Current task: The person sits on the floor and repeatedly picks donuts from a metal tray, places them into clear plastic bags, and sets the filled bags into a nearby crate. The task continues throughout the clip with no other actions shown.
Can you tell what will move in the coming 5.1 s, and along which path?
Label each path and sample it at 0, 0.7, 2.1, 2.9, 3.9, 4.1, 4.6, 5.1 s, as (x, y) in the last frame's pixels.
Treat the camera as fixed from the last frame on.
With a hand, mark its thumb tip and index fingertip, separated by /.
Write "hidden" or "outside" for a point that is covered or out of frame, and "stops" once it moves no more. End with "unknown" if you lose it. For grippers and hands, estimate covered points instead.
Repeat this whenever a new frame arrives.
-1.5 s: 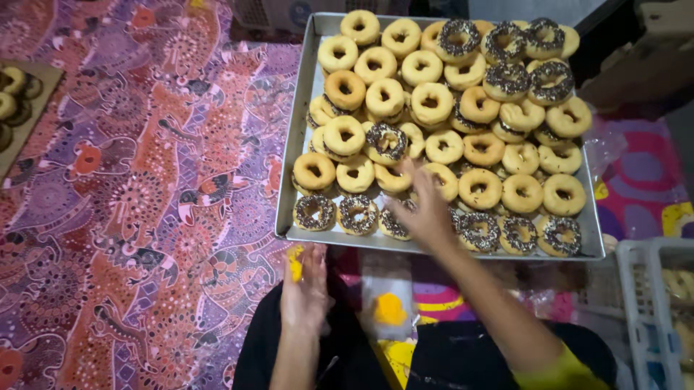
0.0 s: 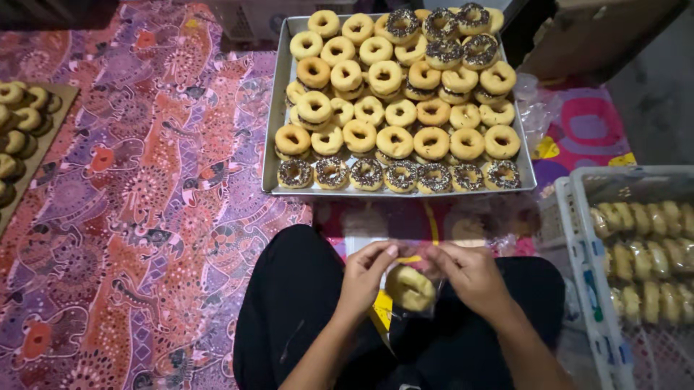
chocolate sprinkle donut: (412, 288) (406, 311) (406, 219) stops
golden donut with chocolate side: (313, 106) (313, 106) (313, 106) (313, 106) (383, 229) (387, 221) (402, 278) (361, 274)
clear plastic bag with yellow label: (411, 282) (405, 310) (406, 219) stops
clear plastic bag with yellow label: hidden hidden (363, 256) (280, 218) (373, 207) (389, 219) (401, 268) (358, 268)
left hand: (393, 253)/(403, 247) (406, 308)/(421, 301) (357, 265)/(351, 240) (262, 219)/(284, 216) (378, 202)/(374, 176) (387, 214)/(392, 208) (390, 247)/(403, 249) (391, 329)/(396, 323)
right hand: (430, 254)/(423, 254) (405, 337)/(397, 318) (356, 246)/(356, 238) (310, 247)/(302, 238) (413, 234)/(398, 218) (410, 239)/(426, 207) (418, 257)/(412, 236) (404, 343)/(384, 302)

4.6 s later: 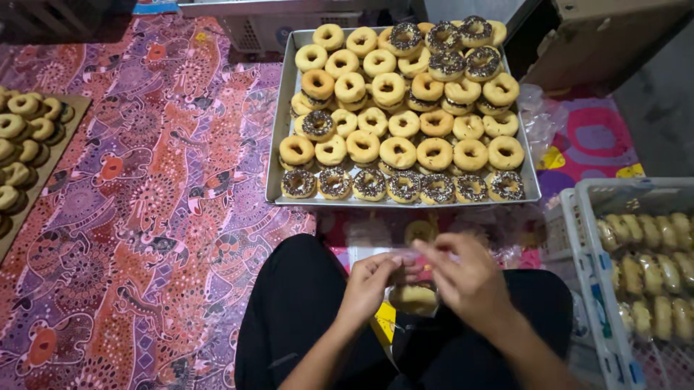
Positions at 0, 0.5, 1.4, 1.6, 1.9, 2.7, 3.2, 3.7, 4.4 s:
golden donut with chocolate side: (413, 297) (372, 290) (313, 280) (386, 247) (424, 235) stops
chocolate sprinkle donut: (318, 124) (318, 124) (318, 124) (318, 124) (318, 124) (318, 124) (339, 213) (365, 233) hidden
clear plastic bag with yellow label: (413, 287) (366, 284) (312, 279) (385, 247) (424, 235) stops
clear plastic bag with yellow label: hidden hidden hidden hidden (379, 272) (278, 241) (299, 220) (366, 237) (426, 317)
left hand: (401, 264)/(414, 267) (403, 351)/(408, 345) (311, 304)/(306, 297) (349, 292)/(336, 267) (372, 262)/(367, 241) (260, 231)/(278, 221) (278, 216)/(294, 206) (366, 224)/(370, 221) (393, 308)/(402, 305)
right hand: (430, 276)/(425, 255) (414, 365)/(394, 320) (338, 292)/(342, 283) (401, 255)/(404, 249) (392, 247)/(400, 249) (326, 197)/(327, 187) (343, 232)/(378, 164) (393, 252)/(415, 208) (429, 294)/(429, 286)

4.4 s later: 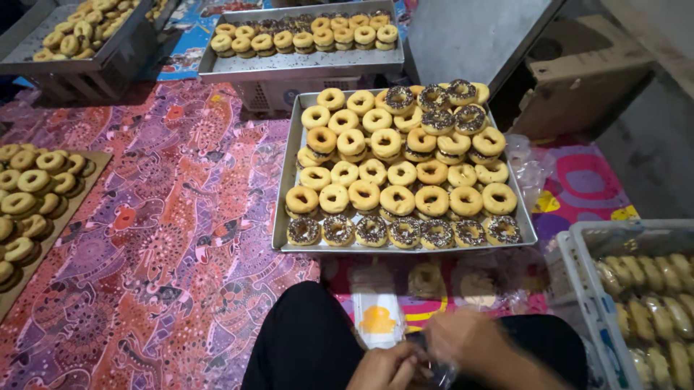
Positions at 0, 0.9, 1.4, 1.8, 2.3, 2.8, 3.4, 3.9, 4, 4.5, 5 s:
golden donut with chocolate side: (426, 282) (426, 282) (426, 282) (466, 294) (532, 314) hidden hidden hidden hidden hidden hidden
chocolate sprinkle donut: hidden (333, 309) (341, 346) (428, 284) (525, 307) hidden hidden hidden hidden hidden hidden
golden donut with chocolate side: (432, 200) (432, 200) (432, 200) (432, 200) (432, 200) (432, 200) (432, 200) (432, 200) (432, 200) (432, 192) (402, 315)
clear plastic bag with yellow label: (426, 282) (426, 282) (426, 282) (466, 294) (532, 314) hidden hidden hidden hidden hidden hidden
clear plastic bag with yellow label: (436, 366) (333, 311) (341, 348) (428, 284) (525, 307) hidden hidden hidden hidden hidden hidden
clear plastic bag with yellow label: hidden hidden hidden hidden hidden hidden (380, 306) (373, 284) (369, 288) (341, 299) (377, 279)
left hand: (402, 355)/(411, 353) (319, 329)/(313, 324) (327, 360)/(325, 355) (412, 286)/(410, 278) (427, 315)/(432, 301) (372, 314)/(375, 300) (376, 330)/(367, 286) (356, 283)/(349, 277) (345, 279)/(367, 275) (325, 285)/(348, 284) (354, 258)/(376, 256)
right hand: (438, 340)/(438, 331) (361, 317)/(359, 315) (356, 353)/(358, 342) (436, 279)/(444, 281) (526, 345)/(543, 301) outside (371, 296)/(371, 286) (385, 321)/(380, 293) (385, 337)/(376, 315) (445, 201)/(438, 190) (427, 311)/(410, 298)

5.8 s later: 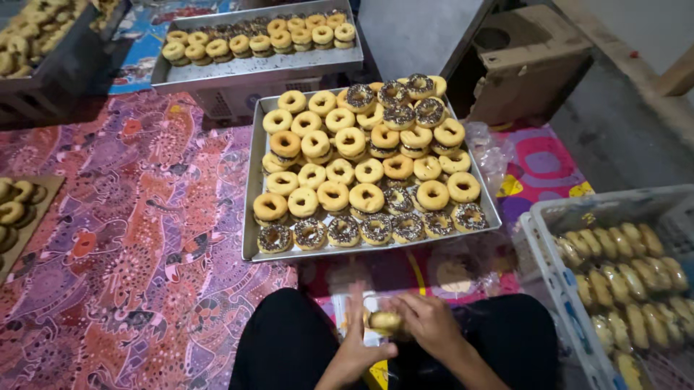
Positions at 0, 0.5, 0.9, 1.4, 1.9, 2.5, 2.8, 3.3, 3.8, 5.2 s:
golden donut with chocolate side: (384, 322) (384, 366) (378, 363) (295, 354) (411, 276) (393, 276) stops
golden donut with chocolate side: (367, 197) (367, 197) (367, 197) (367, 197) (367, 197) (367, 197) (362, 202) (380, 301) (367, 289) outside
clear plastic bag with yellow label: (384, 322) (383, 359) (377, 363) (293, 353) (411, 276) (393, 276) stops
clear plastic bag with yellow label: hidden hidden hidden hidden (359, 319) (344, 307) (303, 306) (352, 260) (365, 287) outside
left hand: (370, 313)/(375, 300) (382, 359)/(389, 355) (337, 331)/(359, 320) (278, 352)/(276, 349) (348, 313)/(336, 283) (331, 283)/(327, 277) (288, 288)/(303, 281) (326, 238)/(345, 234) (365, 282)/(374, 279) outside
right hand: (398, 302)/(392, 299) (450, 281)/(454, 281) (370, 372)/(366, 355) (312, 343)/(317, 344) (387, 290)/(395, 288) (348, 307)/(336, 277) (355, 218)/(357, 197) (395, 285)/(375, 277) (386, 300)/(400, 261) outside/(396, 385)

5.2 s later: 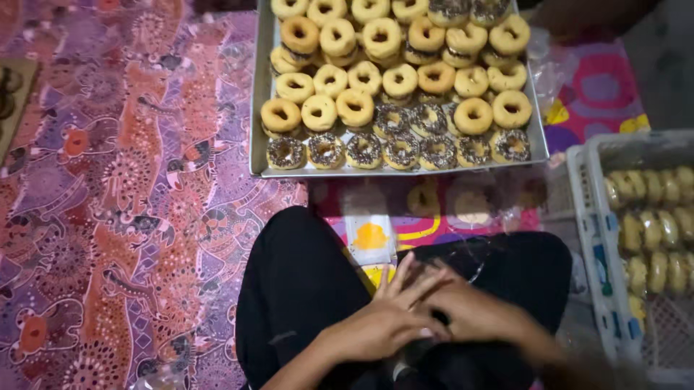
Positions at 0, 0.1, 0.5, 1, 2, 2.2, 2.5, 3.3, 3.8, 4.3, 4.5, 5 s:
golden donut with chocolate side: (408, 317) (408, 325) (329, 235) (353, 263) (432, 200) stops
golden donut with chocolate side: (473, 116) (473, 116) (473, 116) (473, 116) (473, 116) (473, 116) (482, 96) (407, 234) (445, 319) (419, 308) (399, 296) (317, 257)
clear plastic bag with yellow label: (407, 316) (409, 325) (329, 237) (351, 265) (432, 200) stops
clear plastic bag with yellow label: hidden hidden hidden hidden (357, 215) (334, 219) (352, 205) (410, 239) (443, 315) (418, 313) (399, 298) (317, 255)
left hand: (423, 333)/(429, 328) (413, 305)/(425, 300) (308, 251)/(311, 252) (332, 273)/(332, 263) (348, 213)/(352, 208) (324, 210)/(340, 204) (334, 196)/(356, 188) (411, 238)/(417, 228) (426, 283)/(429, 286) (401, 275)/(431, 264) (371, 259)/(386, 250) (305, 268)/(299, 264)
right hand: (431, 334)/(419, 309) (410, 345)/(398, 313) (359, 242)/(355, 241) (371, 256)/(368, 244) (375, 241)/(369, 219) (444, 160)/(444, 158) (477, 116)/(485, 116) (432, 259)/(450, 237) (449, 288)/(447, 276) (415, 313)/(408, 291) (413, 266)/(401, 266) (343, 255)/(339, 255)

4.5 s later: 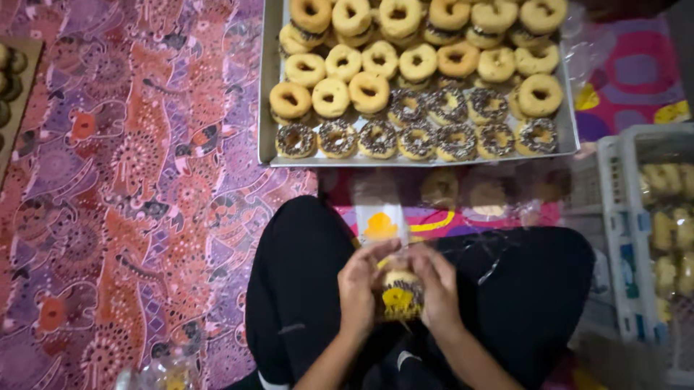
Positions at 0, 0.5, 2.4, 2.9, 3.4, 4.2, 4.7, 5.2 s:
golden donut with chocolate side: (400, 292) (318, 250) (685, 310) hidden hidden hidden hidden hidden
golden donut with chocolate side: (369, 92) (369, 92) (369, 92) (369, 92) (369, 92) (360, 89) (401, 241) (402, 209)
clear plastic bag with yellow label: (400, 295) (316, 247) outside hidden hidden hidden hidden hidden
clear plastic bag with yellow label: hidden hidden hidden (377, 229) (379, 227) (318, 209) (369, 202) (402, 215)
left hand: (371, 255)/(386, 245) (304, 261)/(298, 257) (336, 223)/(328, 219) (367, 239)/(352, 204) (371, 214)/(355, 185) (293, 194)/(312, 185) (341, 189)/(362, 180) (409, 221)/(414, 209)
right hand: (415, 261)/(403, 260) (342, 246)/(339, 246) outside (419, 231)/(415, 211) (368, 200)/(373, 201) (360, 107)/(365, 96) (431, 243)/(405, 230) (437, 246)/(451, 208)

